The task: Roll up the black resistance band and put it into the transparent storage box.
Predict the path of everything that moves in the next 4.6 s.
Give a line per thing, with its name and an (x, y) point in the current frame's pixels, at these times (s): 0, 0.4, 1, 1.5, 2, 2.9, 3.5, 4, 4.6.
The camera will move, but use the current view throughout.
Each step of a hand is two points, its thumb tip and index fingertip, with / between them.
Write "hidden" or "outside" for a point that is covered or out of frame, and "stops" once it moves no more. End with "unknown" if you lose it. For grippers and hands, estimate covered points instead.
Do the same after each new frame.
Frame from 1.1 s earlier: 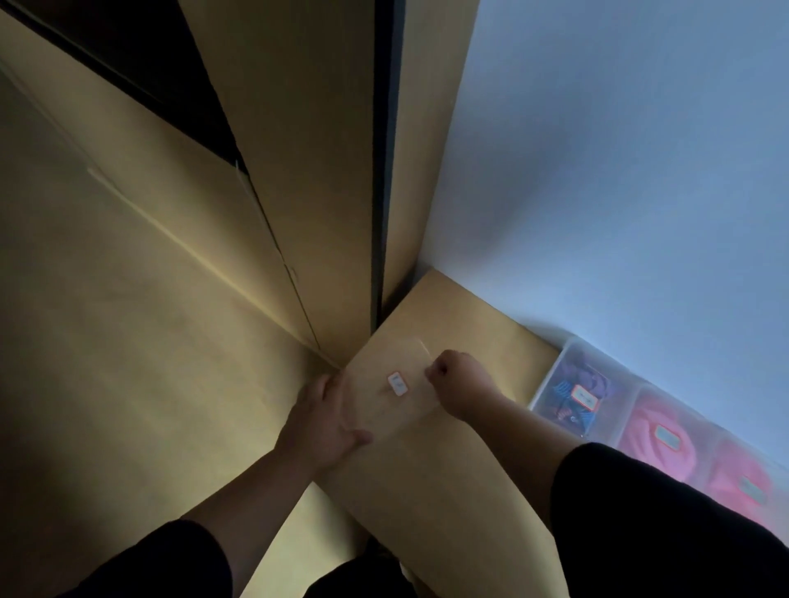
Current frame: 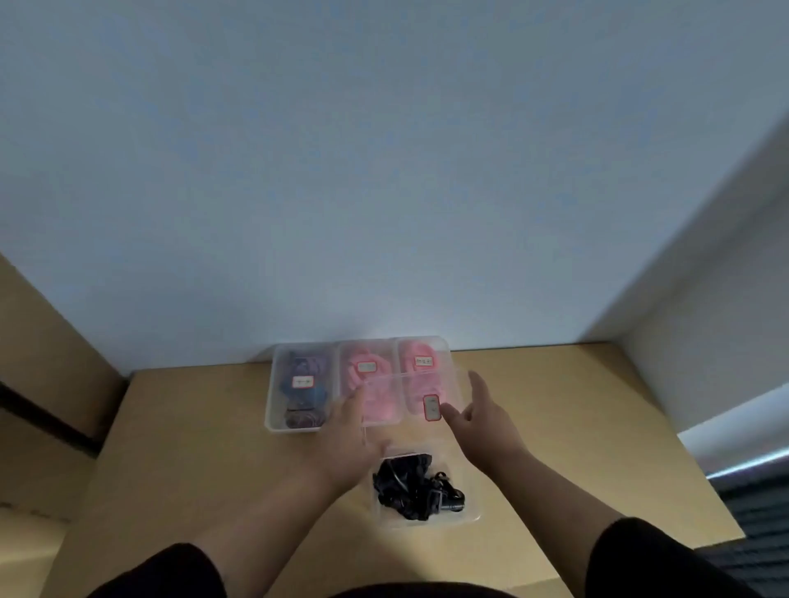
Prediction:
transparent lid with red-edged label: (403, 401) (420, 465) (415, 479) (415, 483) (412, 492) (414, 498) (421, 496) stops
left hand: (390, 436)/(364, 380) (408, 481)/(380, 418) (402, 495)/(367, 435) (413, 506)/(390, 436) (415, 511)/(382, 460) (415, 543)/(388, 470) (416, 538)/(396, 478) (414, 511)/(396, 461) (380, 454)/(379, 468)
right hand: (442, 402)/(469, 369) (448, 457)/(477, 412) (440, 472)/(455, 424) (437, 489)/(426, 447) (414, 536)/(435, 477) (424, 534)/(427, 469) (428, 550)/(425, 486) (437, 480)/(432, 466) (444, 446)/(447, 457)

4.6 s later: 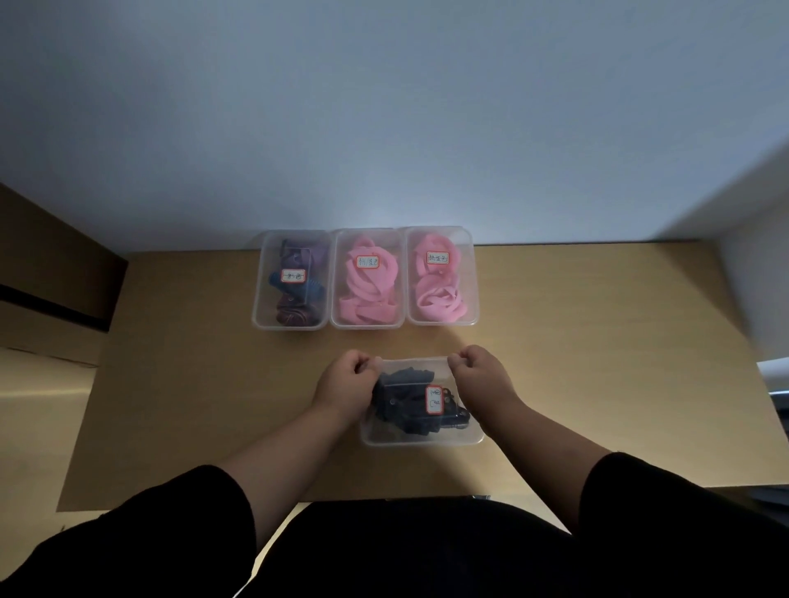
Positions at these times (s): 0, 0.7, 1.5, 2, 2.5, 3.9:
transparent lid with red-edged label: (419, 401) (420, 401) (425, 404) (431, 409) (426, 399) (185, 359)
transparent box with black resistance band: (419, 404) (420, 410) (436, 417) (445, 421) (434, 417) (109, 381)
left hand: (377, 359)/(375, 372) (373, 361)/(362, 389) (400, 380)/(398, 358) (434, 413)/(428, 366) (430, 405)/(416, 349) (141, 352)/(145, 367)
right hand: (452, 355)/(452, 368) (472, 366)/(480, 391) (474, 360)/(479, 379) (439, 398)/(441, 356) (457, 379)/(482, 346) (225, 356)/(232, 359)

